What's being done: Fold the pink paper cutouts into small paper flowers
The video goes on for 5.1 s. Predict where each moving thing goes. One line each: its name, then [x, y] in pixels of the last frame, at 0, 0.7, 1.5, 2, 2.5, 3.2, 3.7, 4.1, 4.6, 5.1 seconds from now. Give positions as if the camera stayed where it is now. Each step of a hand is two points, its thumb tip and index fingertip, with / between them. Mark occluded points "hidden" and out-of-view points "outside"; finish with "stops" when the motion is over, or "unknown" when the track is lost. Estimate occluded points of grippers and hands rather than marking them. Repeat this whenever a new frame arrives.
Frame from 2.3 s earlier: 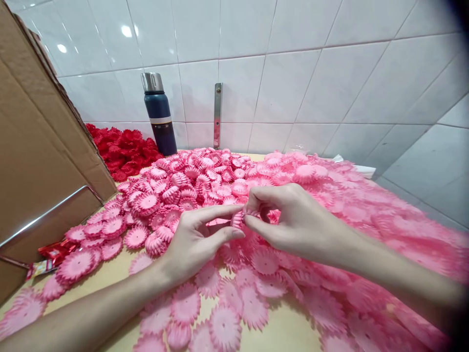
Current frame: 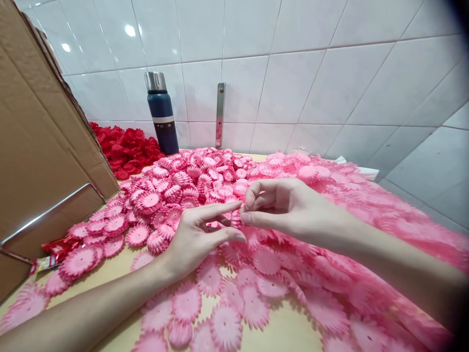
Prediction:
left hand: [244, 235]/[243, 204] [241, 226]/[241, 205] [242, 234]/[241, 202] [238, 219]/[239, 199] [241, 223]/[244, 222] [234, 216]/[238, 220] [247, 247]/[245, 202] [241, 238]/[248, 217] [237, 229]/[229, 212] [236, 232]/[237, 217]
right hand: [244, 223]/[250, 216] [254, 211]/[249, 218] [245, 223]/[237, 203] [245, 226]/[248, 208] [241, 224]/[249, 214] [252, 216]/[249, 221] [251, 220]/[274, 227] [253, 223]/[263, 228] [255, 210]/[265, 213] [242, 225]/[244, 221]

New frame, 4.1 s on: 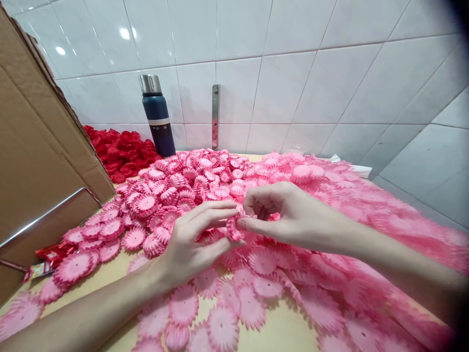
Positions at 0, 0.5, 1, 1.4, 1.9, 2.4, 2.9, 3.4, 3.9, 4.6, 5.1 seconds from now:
small stack of pink paper flower cutouts: [235, 226] [226, 219] [229, 224] [229, 221] [230, 225] [228, 224] [235, 217] [233, 224] [231, 217] [232, 214] [236, 219]
left hand: [236, 239]/[243, 218] [232, 230]/[225, 213] [231, 233]/[232, 218] [232, 233]/[228, 216] [227, 235]/[231, 221] [235, 236]/[227, 218] [242, 239]/[231, 217] [240, 241]/[237, 220] [239, 231]/[228, 212] [238, 231]/[230, 210] [233, 225]/[240, 225]
right hand: [248, 224]/[257, 229] [249, 211]/[259, 213] [236, 226]/[238, 222] [256, 211]/[249, 217] [238, 221]/[254, 228] [242, 220]/[259, 222] [247, 200]/[256, 194] [239, 232]/[256, 212] [253, 214]/[251, 213] [237, 223]/[249, 211] [237, 227]/[250, 214]

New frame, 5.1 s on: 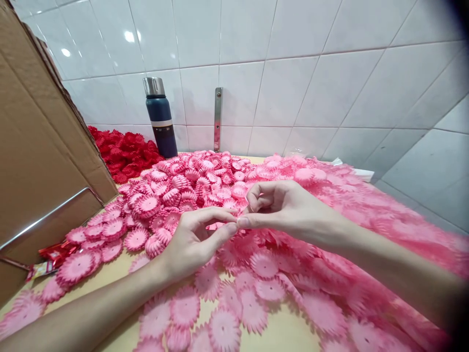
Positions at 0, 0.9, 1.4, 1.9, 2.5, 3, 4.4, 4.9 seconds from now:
small stack of pink paper flower cutouts: [239, 221] [237, 223] [231, 213] [237, 216] [242, 226] [232, 211] [237, 221] [234, 221]
left hand: [236, 228]/[242, 228] [234, 225]/[239, 230] [226, 214]/[229, 220] [231, 226]/[235, 207] [240, 245]/[249, 213] [231, 226]/[231, 199] [233, 233]/[241, 207] [230, 233]/[243, 218]
right hand: [240, 230]/[253, 217] [243, 229]/[248, 220] [254, 217]/[247, 224] [248, 216]/[256, 227] [251, 227]/[259, 236] [252, 195]/[263, 197] [246, 221]/[251, 226] [242, 228]/[265, 211]

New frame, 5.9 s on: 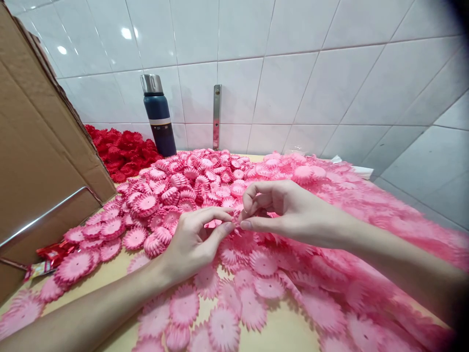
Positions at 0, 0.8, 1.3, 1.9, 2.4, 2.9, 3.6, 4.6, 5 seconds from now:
left hand: [234, 226]/[239, 226] [233, 225]/[242, 227] [233, 224]/[241, 229] [230, 227]/[240, 231] [223, 220]/[230, 223] [237, 241]/[241, 206] [236, 236]/[234, 215] [232, 231]/[231, 211] [235, 234]/[232, 211]
right hand: [242, 231]/[249, 217] [240, 230]/[248, 217] [243, 228]/[251, 217] [244, 229]/[248, 218] [257, 217]/[249, 227] [247, 216]/[262, 224] [248, 221]/[276, 215] [239, 229]/[233, 230] [240, 220]/[242, 230]

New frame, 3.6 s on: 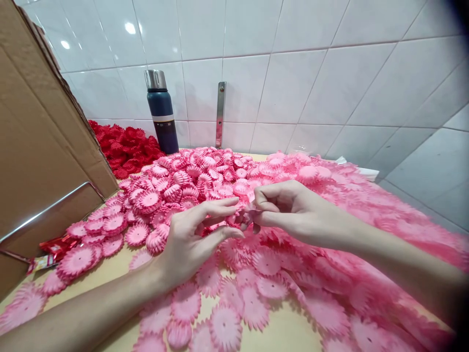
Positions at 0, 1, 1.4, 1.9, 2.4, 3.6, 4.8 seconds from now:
small stack of pink paper flower cutouts: [243, 217] [235, 218] [236, 217] [240, 219] [241, 220] [230, 213] [237, 216]
left hand: [239, 235]/[238, 214] [236, 230]/[236, 210] [238, 233]/[237, 209] [238, 231]/[235, 221] [240, 238]/[234, 223] [235, 222]/[226, 207] [240, 230]/[237, 212]
right hand: [253, 220]/[282, 215] [243, 228]/[238, 229] [245, 219]/[246, 229] [246, 229]/[254, 234] [243, 223]/[269, 228] [243, 230]/[239, 223] [241, 228]/[254, 218]

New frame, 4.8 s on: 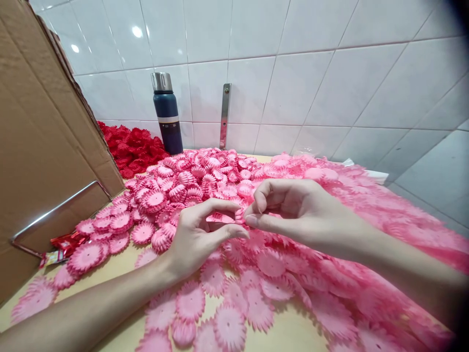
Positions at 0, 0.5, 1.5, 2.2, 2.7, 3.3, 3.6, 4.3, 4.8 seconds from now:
small stack of pink paper flower cutouts: [242, 216] [243, 218] [241, 215] [232, 208] [241, 212] [242, 215] [238, 214] [244, 216] [247, 216]
left hand: [245, 230]/[242, 212] [246, 232]/[243, 212] [238, 221]/[242, 226] [225, 206]/[228, 215] [236, 217]/[243, 221] [234, 219]/[240, 224] [232, 214]/[236, 219] [237, 223]/[247, 223] [234, 227]/[247, 228]
right hand: [246, 228]/[259, 218] [246, 230]/[261, 219] [251, 225]/[265, 215] [261, 204]/[270, 198] [252, 221]/[250, 217] [262, 218]/[266, 212] [270, 204]/[265, 209] [252, 218]/[274, 232] [258, 217]/[286, 228]

